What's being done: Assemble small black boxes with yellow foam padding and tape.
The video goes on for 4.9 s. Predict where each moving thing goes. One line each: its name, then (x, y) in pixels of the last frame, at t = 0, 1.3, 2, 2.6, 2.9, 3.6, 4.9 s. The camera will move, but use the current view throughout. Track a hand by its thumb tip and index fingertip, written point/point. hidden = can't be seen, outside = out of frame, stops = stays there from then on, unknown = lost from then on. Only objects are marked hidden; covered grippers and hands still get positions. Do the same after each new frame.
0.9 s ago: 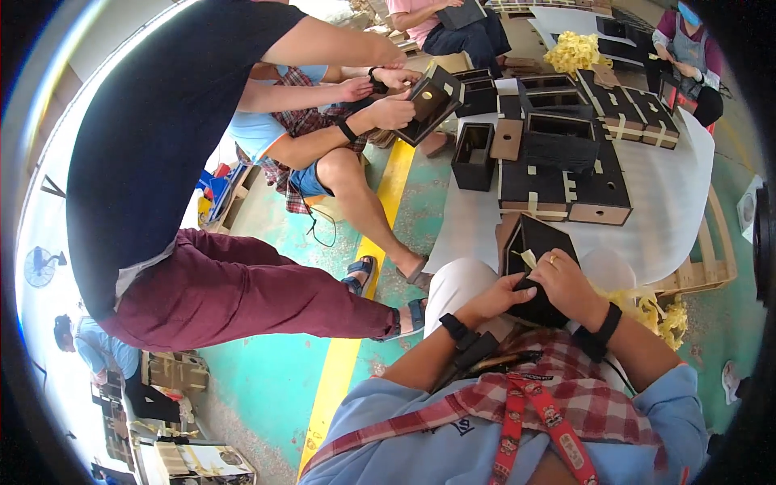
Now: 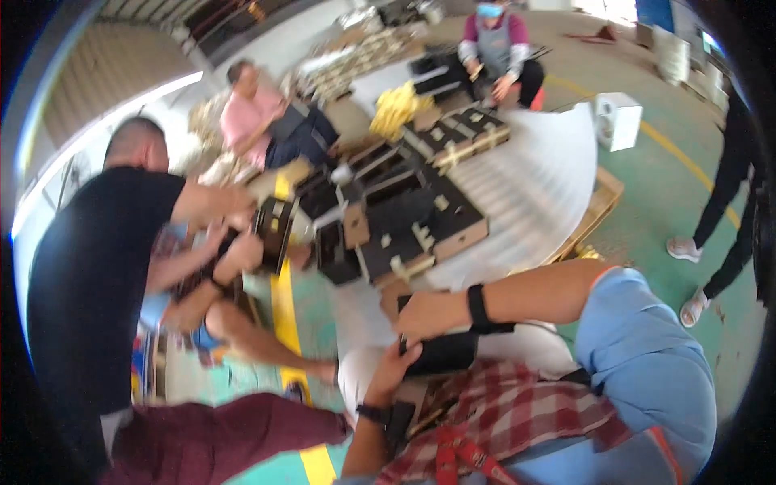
small black box: (436, 339) (434, 330) (436, 332) (432, 336) (436, 335) (440, 331) (422, 345)
pale yellow masking tape strip: hidden (547, 299) (473, 309) (460, 323) (453, 329) (473, 305) (469, 280)
left hand: (422, 346)/(421, 331) (418, 339)/(421, 329) (415, 330)/(413, 323) (434, 327)/(433, 309) (452, 328)/(453, 311) (419, 298)/(418, 291) (409, 335)/(402, 352)
right hand: (415, 342)/(413, 329) (568, 306)/(577, 301) (482, 305)/(490, 322) (468, 318)/(474, 328) (473, 332)/(481, 330) (458, 279)/(452, 282) (473, 271)/(478, 271)

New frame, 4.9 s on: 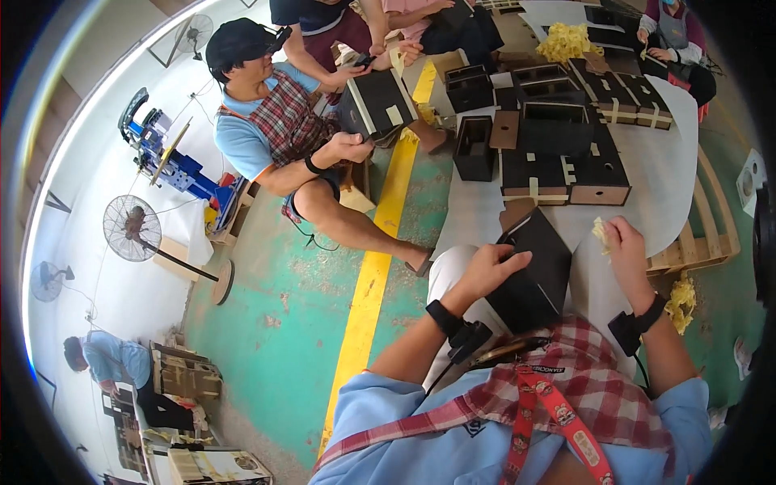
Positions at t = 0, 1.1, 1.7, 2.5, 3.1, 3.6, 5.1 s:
pale yellow masking tape strip: (600, 233) (558, 263) (557, 265) (567, 285) (566, 281) (563, 283) (581, 291)
left hand: (527, 255)/(509, 269) (550, 272)/(545, 243) (553, 278)/(545, 251) (545, 245)/(542, 247) (545, 245)/(542, 246) (546, 242)/(543, 240) (545, 239)/(542, 237)
right hand: (608, 226)/(611, 229) (562, 266)/(562, 268) (558, 270)/(557, 274) (571, 291)/(576, 290) (568, 289)/(572, 290) (568, 288)/(574, 293) (583, 299)/(590, 304)

